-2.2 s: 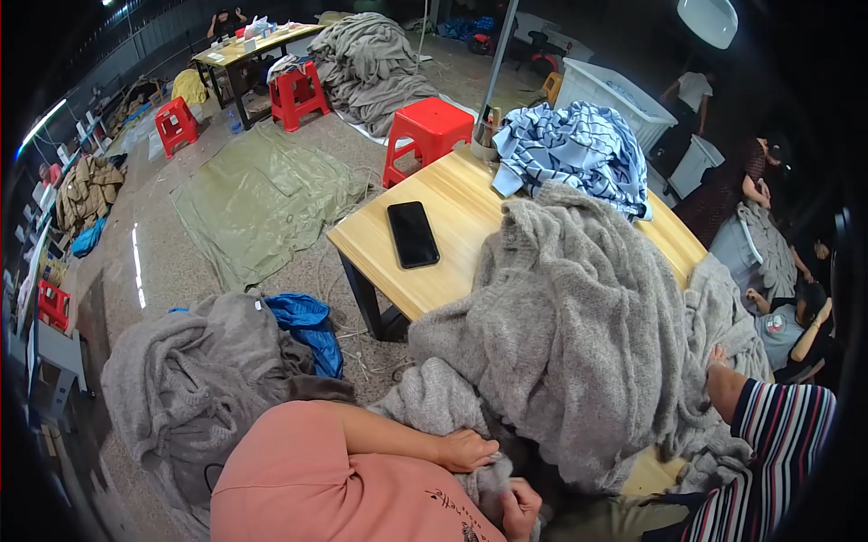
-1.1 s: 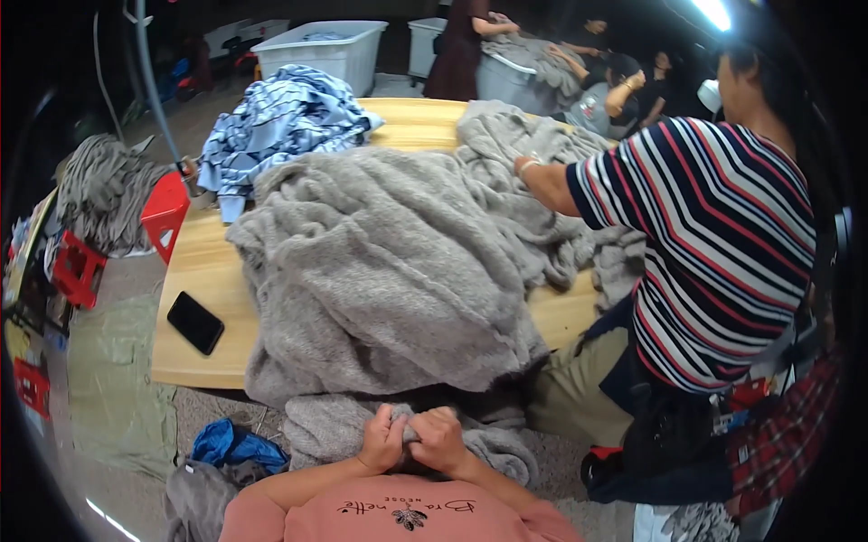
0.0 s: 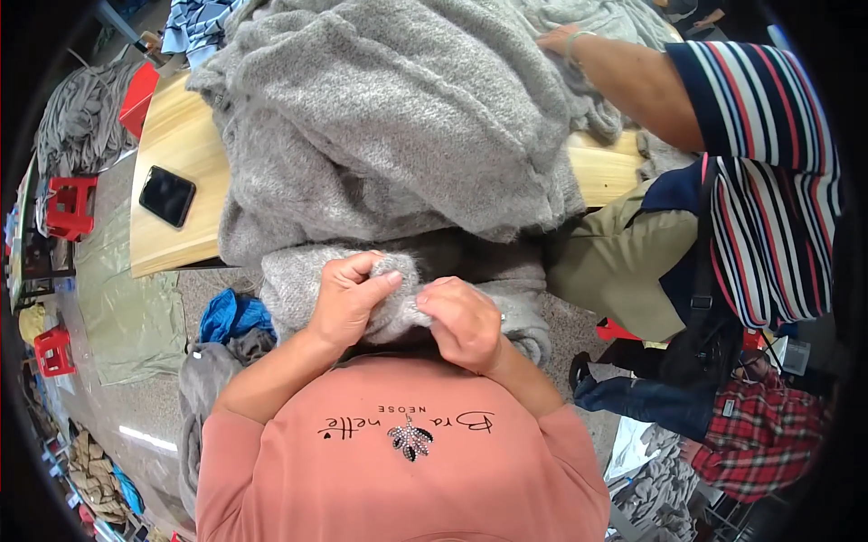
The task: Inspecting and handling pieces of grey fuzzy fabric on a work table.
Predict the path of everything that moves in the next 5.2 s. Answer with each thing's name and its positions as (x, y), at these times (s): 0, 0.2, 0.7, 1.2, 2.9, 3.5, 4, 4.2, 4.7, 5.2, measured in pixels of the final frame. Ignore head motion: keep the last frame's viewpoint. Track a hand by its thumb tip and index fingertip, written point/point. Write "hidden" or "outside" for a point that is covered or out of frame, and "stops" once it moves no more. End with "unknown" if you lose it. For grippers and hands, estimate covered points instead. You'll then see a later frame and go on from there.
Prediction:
grey fuzzy knit cardigan: (393, 291) (393, 293) (392, 295) (390, 297) (393, 297) (396, 300) (390, 297) (390, 292) (382, 295) (374, 297)
left hand: (398, 276)/(401, 272) (398, 285)/(399, 287) (395, 289)/(395, 289) (381, 290)/(390, 283) (389, 287)/(389, 282) (404, 290)/(400, 290) (338, 265)/(342, 258) (331, 253)/(333, 244) (284, 243)/(291, 244) (277, 269)/(277, 276)
right hand: (429, 310)/(426, 302) (420, 302)/(416, 300) (413, 299)/(412, 290) (410, 289)/(404, 279) (407, 288)/(403, 281) (408, 283)/(408, 284) (437, 286)/(442, 280) (452, 289)/(458, 280) (494, 286)/(481, 266) (448, 301)/(441, 276)

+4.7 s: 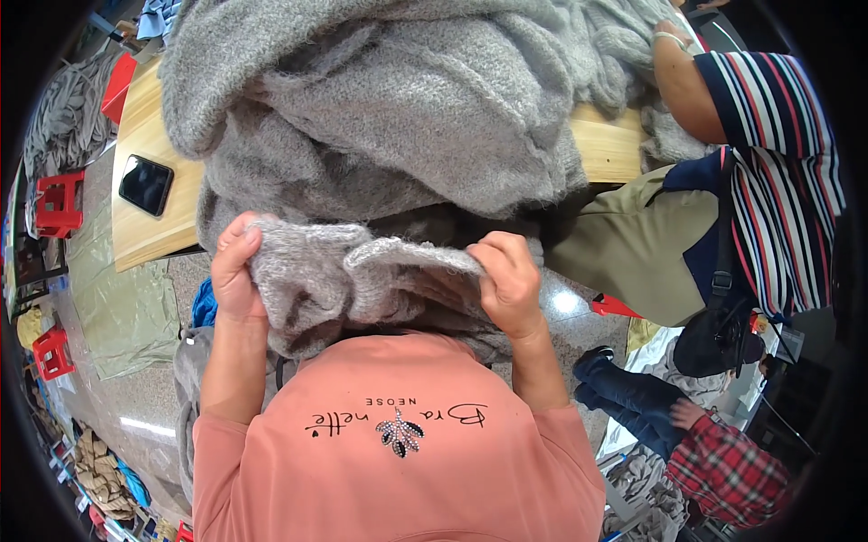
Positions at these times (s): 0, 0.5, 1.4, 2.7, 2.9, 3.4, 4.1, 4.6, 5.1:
grey fuzzy knit cardigan: (369, 282) (360, 285) (399, 282) (308, 275) (306, 277) (306, 274) (311, 266) (370, 272) (400, 285)
left hand: (259, 230)/(267, 230) (251, 261)/(253, 268) (405, 265)/(407, 266) (396, 270)/(396, 263) (396, 270)/(397, 263) (389, 261)/(395, 255) (381, 215)/(383, 210) (373, 233)/(376, 232) (353, 232)/(359, 233)
right hand: (491, 268)/(478, 248) (441, 284)/(434, 258) (419, 293)/(416, 274) (424, 267)/(406, 250) (426, 266)/(405, 252) (429, 272)/(412, 259) (413, 233)/(399, 222) (402, 258)/(393, 237) (382, 247)/(380, 236)

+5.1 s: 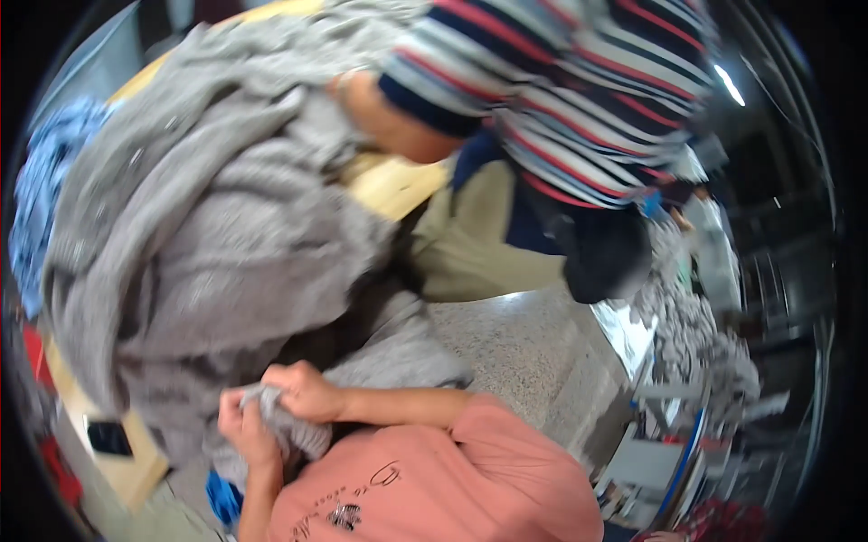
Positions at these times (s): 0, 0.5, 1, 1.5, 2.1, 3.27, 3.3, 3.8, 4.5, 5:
grey fuzzy knit cardigan: (309, 413) (316, 397) (308, 417) (301, 412) (298, 417) (374, 366) (373, 364) (312, 409) (300, 417) (306, 415)
left hand: (252, 398)/(256, 396) (255, 395)/(258, 397) (264, 405)/(266, 403) (273, 395)/(276, 398) (269, 398)/(272, 402) (254, 394)/(256, 392) (251, 392)/(252, 390) (268, 399)/(268, 397) (288, 403)/(286, 395) (289, 409)/(286, 402)
right hand: (277, 396)/(269, 389) (281, 395)/(278, 388) (288, 396)/(292, 393) (309, 390)/(278, 389) (323, 412)/(294, 394) (280, 403)/(286, 391) (283, 406)/(287, 392) (329, 392)/(310, 387) (309, 402)/(297, 399) (315, 400)/(292, 394)

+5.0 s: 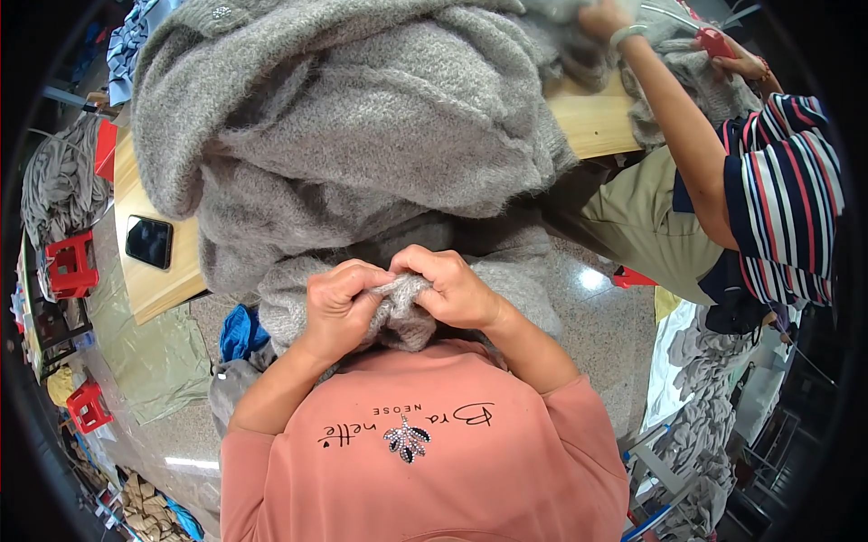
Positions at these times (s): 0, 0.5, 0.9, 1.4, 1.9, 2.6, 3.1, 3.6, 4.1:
grey fuzzy knit cardigan: (400, 301) (396, 303) (393, 295) (410, 299) (399, 299) (390, 297) (385, 296) (382, 290) (386, 303)
left hand: (385, 285)/(388, 277) (373, 292)/(380, 288) (377, 292)/(384, 289) (371, 278)/(363, 273) (389, 291)/(386, 286) (399, 299)/(398, 299) (351, 253)/(354, 258) (343, 250)/(343, 255) (400, 280)/(407, 275)
right hand: (418, 289)/(398, 271) (414, 301)/(401, 285) (416, 295)/(403, 276) (464, 266)/(452, 255) (401, 287)/(401, 282) (392, 285)/(393, 287) (428, 282)/(423, 263) (488, 264)/(478, 238) (419, 290)/(412, 284)

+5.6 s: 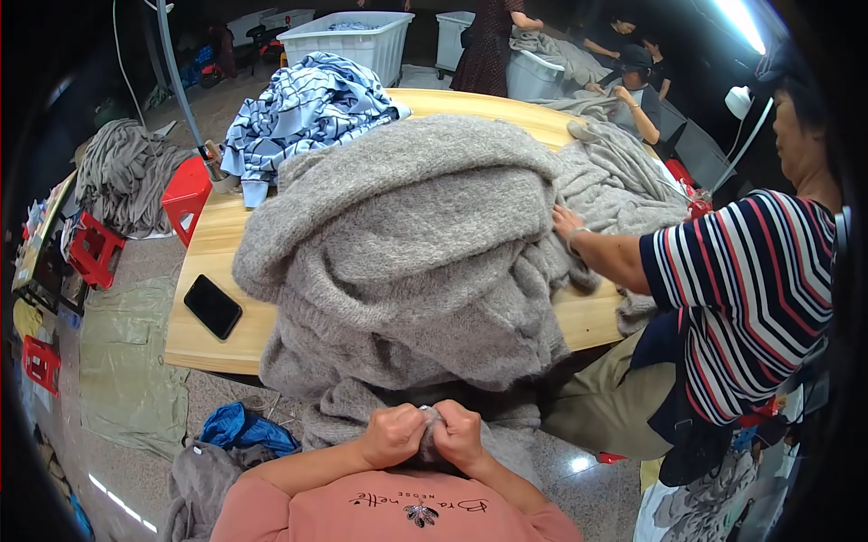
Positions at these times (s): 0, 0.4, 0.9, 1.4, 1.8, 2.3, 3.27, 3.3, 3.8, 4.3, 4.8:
left hand: (427, 422)/(423, 423) (413, 426)/(413, 420) (417, 428)/(417, 424) (414, 407)/(413, 408) (396, 392)/(397, 395) (431, 417)/(427, 422) (420, 419)/(420, 415) (419, 418)/(420, 415) (415, 416)/(416, 414) (411, 414)/(411, 414) (366, 405)/(379, 395)
right hand: (439, 419)/(434, 412) (438, 439)/(435, 419) (425, 428)/(424, 426) (434, 425)/(436, 410) (459, 436)/(452, 426) (446, 443)/(437, 436) (438, 420)/(430, 412) (439, 419)/(430, 411) (437, 422)/(425, 414) (428, 422)/(429, 420) (452, 434)/(450, 427)

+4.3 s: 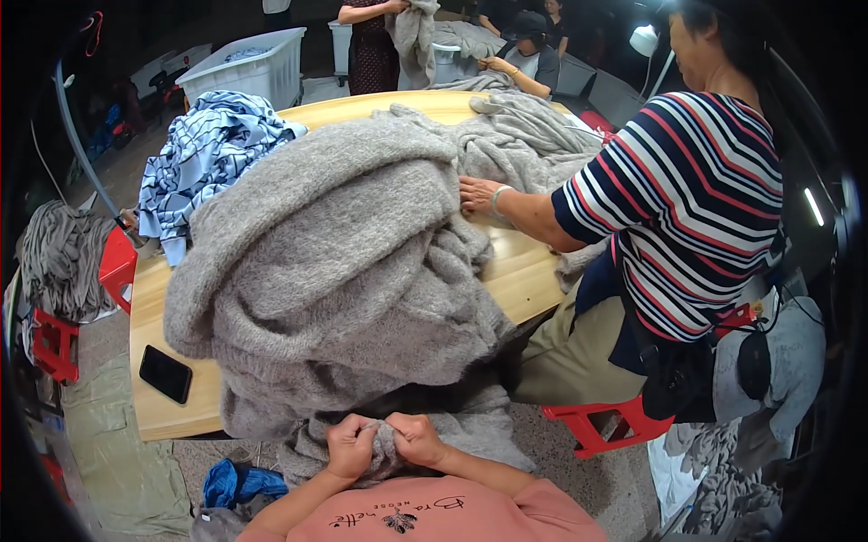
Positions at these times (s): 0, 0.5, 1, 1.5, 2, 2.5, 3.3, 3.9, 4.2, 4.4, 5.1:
grey fuzzy knit cardigan: (391, 444) (386, 448) (392, 462) (398, 470) outside hidden hidden hidden hidden hidden hidden
grey fuzzy knit cardigan: (319, 192) (319, 192) (319, 192) (319, 192) (319, 192) (319, 192) (312, 195) (515, 372) (442, 386) (447, 410) (467, 411)
left hand: (374, 427)/(374, 427) (327, 431)/(335, 418) (307, 530)/(309, 520) (370, 477)/(367, 465) unknown
right hand: (393, 430)/(394, 429) (420, 436)/(414, 430) (434, 436)/(428, 413) (456, 500)/(440, 493) (389, 444)/(382, 442) (394, 446)/(390, 439) (430, 453)/(433, 445) (511, 448)/(544, 425) (508, 391)/(494, 383) (478, 402)/(471, 391) (469, 412)/(467, 400)

